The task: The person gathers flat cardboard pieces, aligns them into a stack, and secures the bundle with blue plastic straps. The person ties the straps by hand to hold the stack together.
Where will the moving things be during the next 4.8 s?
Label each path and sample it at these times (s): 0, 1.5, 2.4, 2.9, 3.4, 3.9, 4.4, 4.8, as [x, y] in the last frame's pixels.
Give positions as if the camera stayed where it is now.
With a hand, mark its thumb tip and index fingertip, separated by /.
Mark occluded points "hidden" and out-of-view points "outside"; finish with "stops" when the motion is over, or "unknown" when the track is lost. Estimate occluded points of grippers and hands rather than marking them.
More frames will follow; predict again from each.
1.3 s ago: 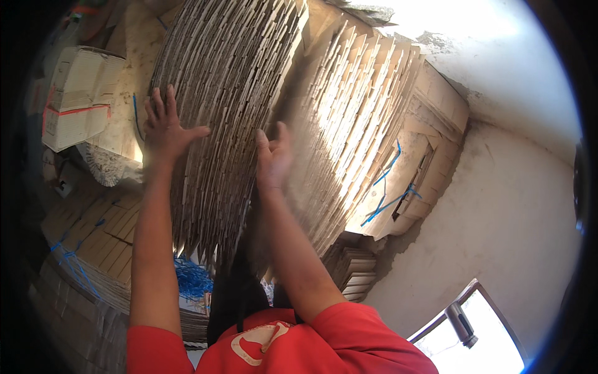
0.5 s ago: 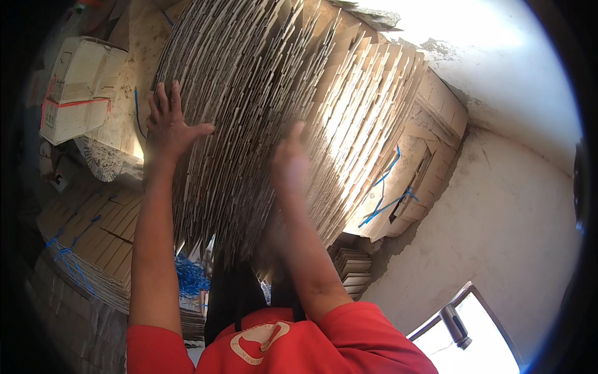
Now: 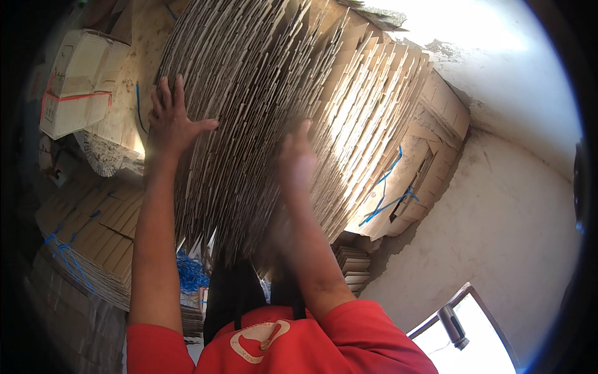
right hand: [287, 139]/[309, 121] [297, 144]/[303, 124] [295, 146]/[325, 127] [296, 156]/[323, 127] [268, 139]/[289, 115] [317, 149]/[354, 147] [299, 149]/[337, 141] [287, 152]/[323, 135]

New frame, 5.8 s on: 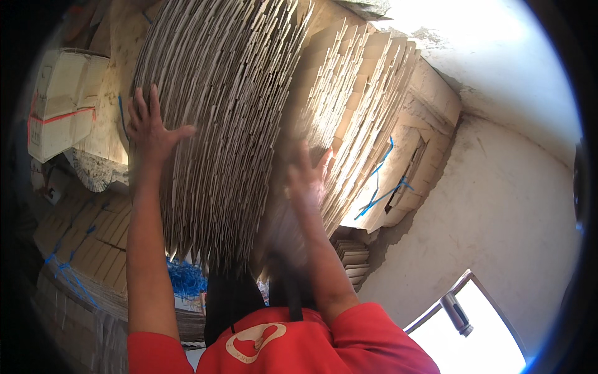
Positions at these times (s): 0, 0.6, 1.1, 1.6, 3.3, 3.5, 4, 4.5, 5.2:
right hand: [290, 172]/[301, 143] [285, 175]/[302, 133] [296, 166]/[313, 121] [277, 145]/[306, 122] [339, 153]/[344, 146] [339, 157]/[349, 147] [338, 163]/[354, 144] [343, 157]/[356, 130] [358, 150]/[393, 145]

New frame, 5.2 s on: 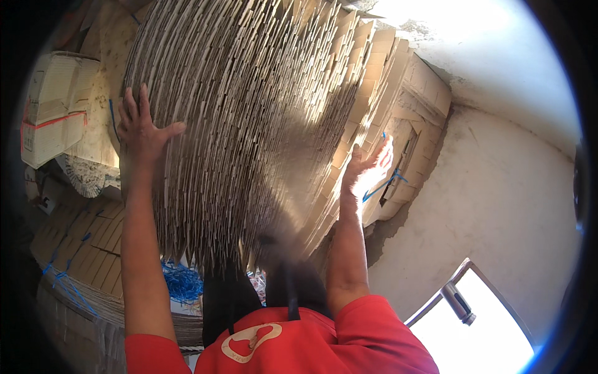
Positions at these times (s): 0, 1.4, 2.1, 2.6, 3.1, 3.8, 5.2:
large stack of flat cardboard pieces: [252, 129] [251, 129] [243, 134] [245, 134] [242, 136] [237, 151] [250, 129]
right hand: [353, 143]/[388, 137] [342, 162]/[372, 141] [331, 152]/[337, 137] [344, 156]/[347, 144] [317, 147]/[324, 131] [327, 153]/[314, 142] [183, 265]/[162, 249]

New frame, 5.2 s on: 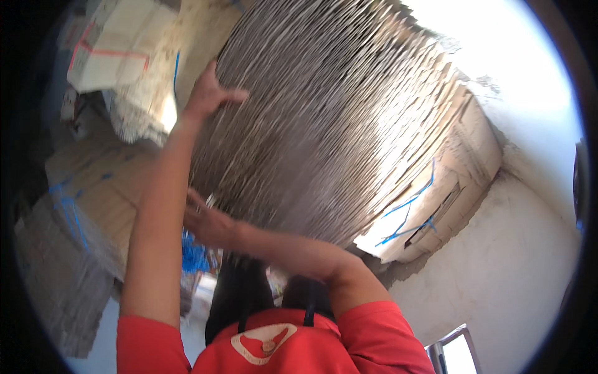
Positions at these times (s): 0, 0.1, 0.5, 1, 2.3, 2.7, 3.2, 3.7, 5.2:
large stack of flat cardboard pieces: [313, 131] [318, 123] [333, 118] [318, 113] [322, 116] [329, 112] [325, 118] [334, 119] [327, 115]
left hand: [248, 94]/[227, 52] [244, 96]/[222, 55] [243, 98]/[230, 64] [247, 103]/[230, 68] [242, 100]/[225, 65] [238, 100]/[220, 66] [241, 101]/[224, 65] [242, 98]/[228, 66] [241, 98]/[222, 64]
right hand: [196, 240]/[181, 217] [197, 236]/[181, 212] [419, 171]/[435, 167] [369, 165]/[373, 155] [428, 58]/[441, 51] [453, 29]/[433, 27] [478, 64]/[482, 63] [452, 130]/[454, 134] [445, 88]/[451, 79]

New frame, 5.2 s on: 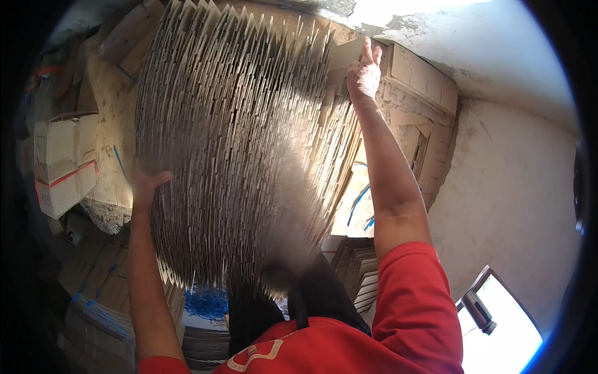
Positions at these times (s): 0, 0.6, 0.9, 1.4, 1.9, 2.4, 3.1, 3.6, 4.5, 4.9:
large stack of flat cardboard pieces: [243, 151] [243, 151] [244, 152] [247, 151] [244, 147] [239, 144] [239, 144] [233, 146] [227, 143] [232, 147]
left hand: [170, 174]/[147, 148] [170, 175]/[148, 150] [169, 174]/[145, 151] [169, 174]/[146, 148] [171, 174]/[149, 149] [170, 174]/[148, 149] [165, 167]/[150, 149] [153, 158]/[148, 148] [146, 157]/[147, 146] [163, 156]/[156, 146]
right hand: [351, 57]/[356, 43] [313, 48]/[341, 36] [330, 51]/[303, 29] [307, 51]/[293, 49] [296, 47]/[266, 30] [283, 31]/[257, 24] [261, 32]/[226, 29] [251, 31]/[220, 20] [249, 37]/[243, 38] [243, 33]/[235, 27]

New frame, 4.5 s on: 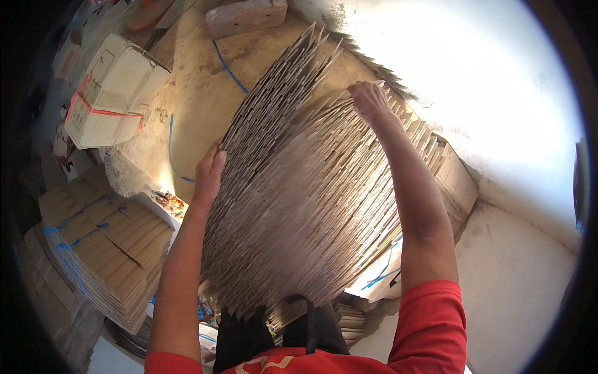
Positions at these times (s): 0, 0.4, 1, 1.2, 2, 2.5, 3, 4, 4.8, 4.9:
large stack of flat cardboard pieces: [306, 180] [308, 185] [299, 201] [317, 196] [258, 144] [230, 139] [228, 147] [214, 135] [212, 140] [213, 141]
small bunch of slotted cardboard dividers: [350, 324] [350, 324] [350, 324] [350, 324] [350, 324] [365, 336] [363, 337] [364, 331] stops
left hand: [222, 152]/[222, 140] [240, 161]/[231, 145] [261, 175]/[239, 143] [250, 171]/[228, 146] [201, 119]/[198, 111] [195, 113]/[191, 97] [207, 119]/[197, 102] [189, 104]/[185, 90] [194, 109]/[188, 95] [195, 108]/[191, 95]
right hand: [359, 97]/[353, 94] [356, 91]/[350, 81] [265, 146]/[258, 117] [330, 202]/[344, 177] [316, 349]/[307, 345] [330, 340]/[323, 336] [326, 341]/[325, 339] [322, 345]/[319, 346] [328, 337]/[322, 334] [327, 343]/[323, 340]

